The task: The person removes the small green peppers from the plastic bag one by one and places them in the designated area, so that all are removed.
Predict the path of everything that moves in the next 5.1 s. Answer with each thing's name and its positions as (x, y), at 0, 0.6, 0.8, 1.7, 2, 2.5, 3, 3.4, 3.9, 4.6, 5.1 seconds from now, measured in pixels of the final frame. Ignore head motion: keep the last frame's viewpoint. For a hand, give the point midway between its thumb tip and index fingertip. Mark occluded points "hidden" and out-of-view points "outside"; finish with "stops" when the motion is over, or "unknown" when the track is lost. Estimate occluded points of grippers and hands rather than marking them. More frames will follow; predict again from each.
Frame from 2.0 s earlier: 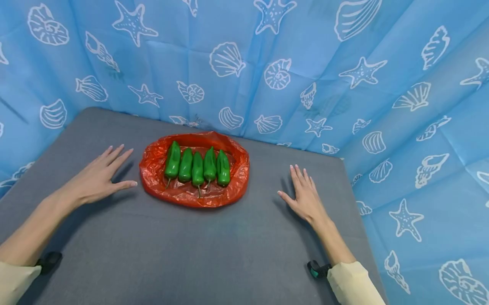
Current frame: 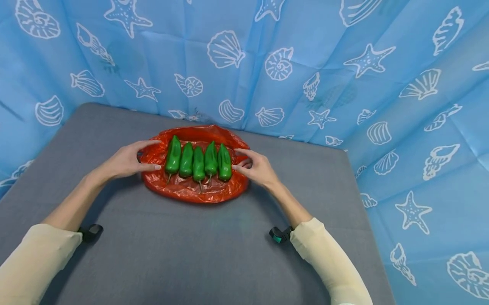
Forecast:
small green pepper: (225, 163) (225, 163) (224, 163) (223, 162) (226, 158) (229, 151) (244, 148) (257, 146) (266, 147) stops
right hand: (238, 159) (229, 164) (227, 165) (225, 165) (227, 162) (232, 157) (247, 152) (259, 151) (270, 151) stops

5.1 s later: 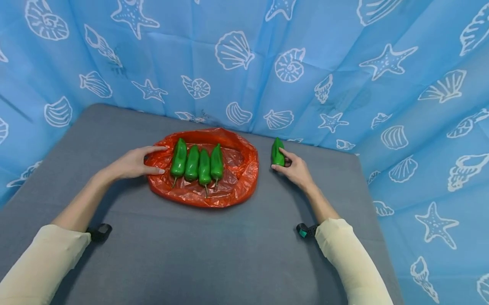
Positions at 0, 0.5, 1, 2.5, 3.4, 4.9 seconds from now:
right hand: (280, 157) (281, 157) (285, 152) (256, 152) (239, 157) (219, 165)

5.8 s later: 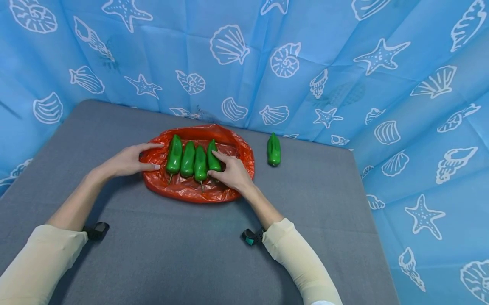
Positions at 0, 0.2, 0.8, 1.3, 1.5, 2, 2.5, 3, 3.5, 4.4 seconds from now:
small green pepper: (213, 158) (214, 157) (213, 155) (217, 151) (219, 149) (225, 147) (233, 145) (246, 143) (258, 144) (278, 145)
right hand: (214, 161) (215, 161) (216, 160) (220, 156) (222, 155) (228, 152) (236, 150) (250, 148) (260, 149) (281, 150)

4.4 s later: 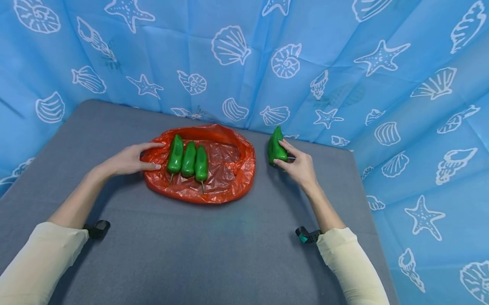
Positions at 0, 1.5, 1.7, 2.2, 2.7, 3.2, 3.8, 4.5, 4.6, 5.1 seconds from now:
small green pepper: (279, 146) (287, 152) stops
right hand: (281, 151) (289, 156) (290, 156) (290, 154) (293, 151) (288, 148) (280, 147) (263, 149) (261, 149) (250, 152)

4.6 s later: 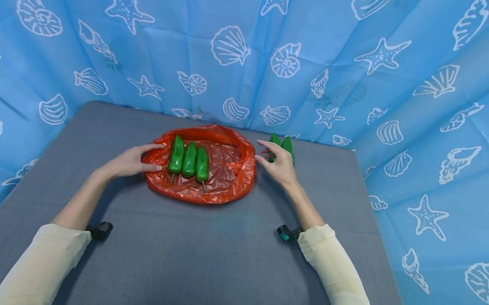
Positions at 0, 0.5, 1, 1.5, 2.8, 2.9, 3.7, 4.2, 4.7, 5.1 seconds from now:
right hand: (262, 149) (250, 152) (238, 154) (228, 156) (206, 162) (206, 163) (202, 166) (202, 166) (204, 164) (208, 161)

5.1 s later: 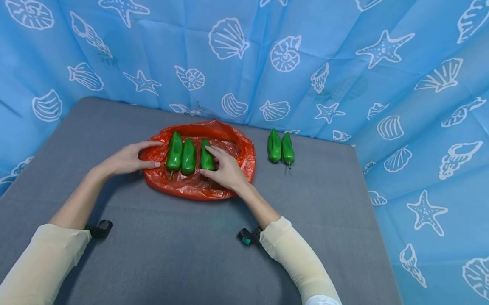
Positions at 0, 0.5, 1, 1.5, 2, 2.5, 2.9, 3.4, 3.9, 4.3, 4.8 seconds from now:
small green pepper: (207, 157) (212, 154) (219, 151) (226, 148) (233, 147) (243, 147) (252, 147) (265, 145) (278, 143) (286, 142) (293, 143)
right hand: (207, 158) (212, 156) (219, 152) (228, 150) (236, 148) (245, 148) (255, 147) (268, 146) (282, 144) (289, 143) (296, 144)

